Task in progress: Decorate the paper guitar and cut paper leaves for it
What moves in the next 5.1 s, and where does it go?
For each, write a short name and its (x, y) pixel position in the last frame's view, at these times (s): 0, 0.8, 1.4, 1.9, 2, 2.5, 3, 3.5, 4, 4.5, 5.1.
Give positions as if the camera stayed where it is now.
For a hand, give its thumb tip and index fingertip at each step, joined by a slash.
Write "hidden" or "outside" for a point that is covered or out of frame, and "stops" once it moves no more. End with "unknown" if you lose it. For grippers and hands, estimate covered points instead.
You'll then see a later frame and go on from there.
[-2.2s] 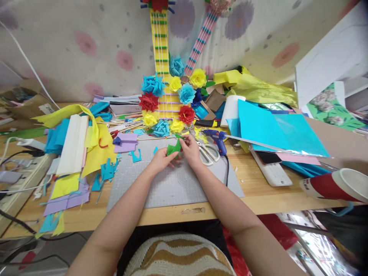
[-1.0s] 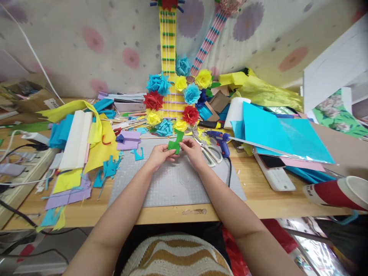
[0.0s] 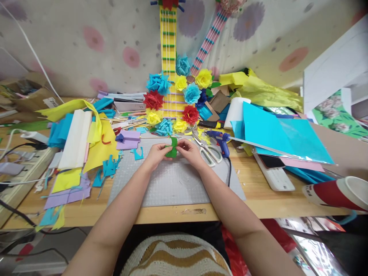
green paper piece: (173, 149) (171, 152) (173, 154) (176, 145) (179, 143) (172, 149) (173, 151) (174, 148) (173, 148) (173, 143) (173, 141)
left hand: (175, 147)/(174, 148) (176, 148)/(173, 148) (177, 148)/(174, 149) (160, 135)/(161, 138) (152, 132)/(153, 134) (179, 151)/(174, 146) (178, 149)/(173, 149) (178, 149)/(173, 147) (176, 150)/(173, 145) (177, 149)/(173, 145) (175, 144)/(170, 143)
right hand: (176, 148)/(176, 146) (177, 148)/(176, 146) (176, 147)/(177, 147) (182, 141)/(183, 141) (185, 139)/(188, 138) (177, 146)/(178, 145) (176, 147)/(176, 144) (178, 144)/(182, 143) (178, 145)/(181, 143) (179, 143)/(182, 141) (176, 145)/(180, 140)

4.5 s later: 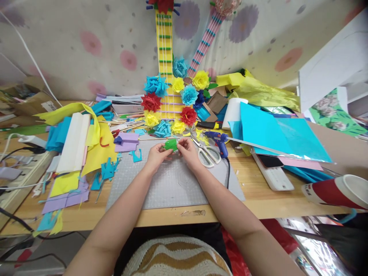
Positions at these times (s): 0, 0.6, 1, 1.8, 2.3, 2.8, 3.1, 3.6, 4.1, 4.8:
left hand: (176, 150)/(171, 147) (173, 146)/(168, 145) (172, 145)/(168, 146) (172, 146)/(168, 145) (166, 141)/(169, 145) (171, 146)/(169, 148) stops

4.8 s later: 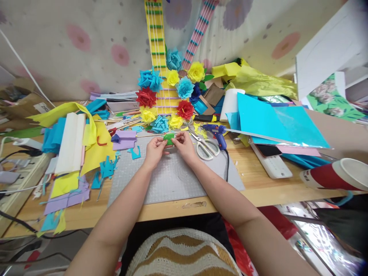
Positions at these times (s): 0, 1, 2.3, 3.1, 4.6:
green paper piece: (169, 139) (171, 138) (152, 133) (162, 136) (163, 137)
white-handled scissors: (202, 143) (202, 143) (176, 148) (176, 152) (176, 152)
left hand: (169, 140)/(165, 141) (172, 142)/(168, 143) (155, 137)/(153, 137) (165, 140)/(163, 138) (163, 137)/(161, 138)
right hand: (172, 139)/(177, 137) (172, 142)/(180, 140) (175, 154)/(180, 147) (174, 156)/(180, 156) (176, 157)/(181, 157)

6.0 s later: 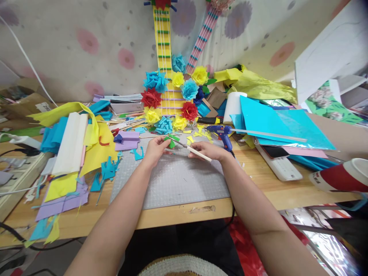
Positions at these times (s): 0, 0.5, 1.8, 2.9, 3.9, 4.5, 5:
left hand: (173, 140)/(171, 141) (179, 145)/(178, 145) (169, 135)/(167, 137) (170, 136)/(167, 138) (175, 141)/(172, 141) (176, 144)/(175, 143) (176, 146)/(175, 145)
right hand: (189, 157)/(193, 156) (183, 144)/(182, 148) (181, 158)/(188, 153) (185, 156)/(192, 153) (186, 157)/(192, 153) (188, 158)/(195, 153) (191, 158)/(198, 154)

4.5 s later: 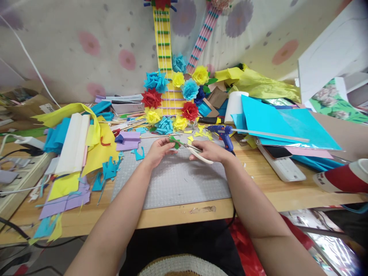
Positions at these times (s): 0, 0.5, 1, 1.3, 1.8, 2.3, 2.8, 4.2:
green paper piece: (175, 143) (175, 144) (165, 136) (167, 137) (169, 138) (171, 139) stops
white-handled scissors: (193, 151) (195, 152) (186, 147) (185, 148) (186, 148) (188, 147) (189, 148) (185, 150)
left hand: (176, 144)/(176, 143) (176, 146)/(176, 145) (167, 134)/(165, 136) (169, 136)/(168, 137) (170, 136)/(168, 138) (170, 137)/(167, 139) (171, 138)/(167, 139) (168, 136)/(169, 136)
right hand: (188, 158)/(195, 153) (191, 159)/(198, 155) (181, 154)/(188, 150) (181, 155)/(187, 150) (180, 155)/(188, 151) (183, 154)/(191, 151) (186, 153)/(193, 151) (180, 154)/(187, 149)

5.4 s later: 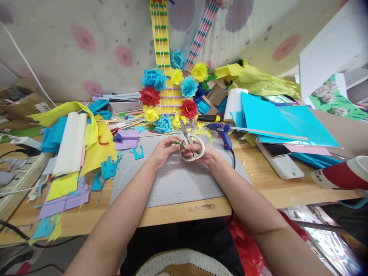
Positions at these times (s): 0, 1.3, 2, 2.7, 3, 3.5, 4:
green paper piece: (179, 144) (170, 138) (171, 138) (171, 140) (170, 139) (147, 147) (152, 151)
left hand: (181, 146)/(180, 146) (171, 137)/(171, 137) (172, 137)/(172, 137) (172, 139)/(171, 139) (172, 141)/(168, 143) (151, 151)/(146, 151) (154, 157)/(150, 153)
right hand: (184, 148)/(183, 147) (181, 157)/(189, 153) (183, 156)/(189, 154) (186, 158)/(194, 153) (188, 153)/(196, 150) (190, 145)/(197, 145) (190, 145)/(197, 145)

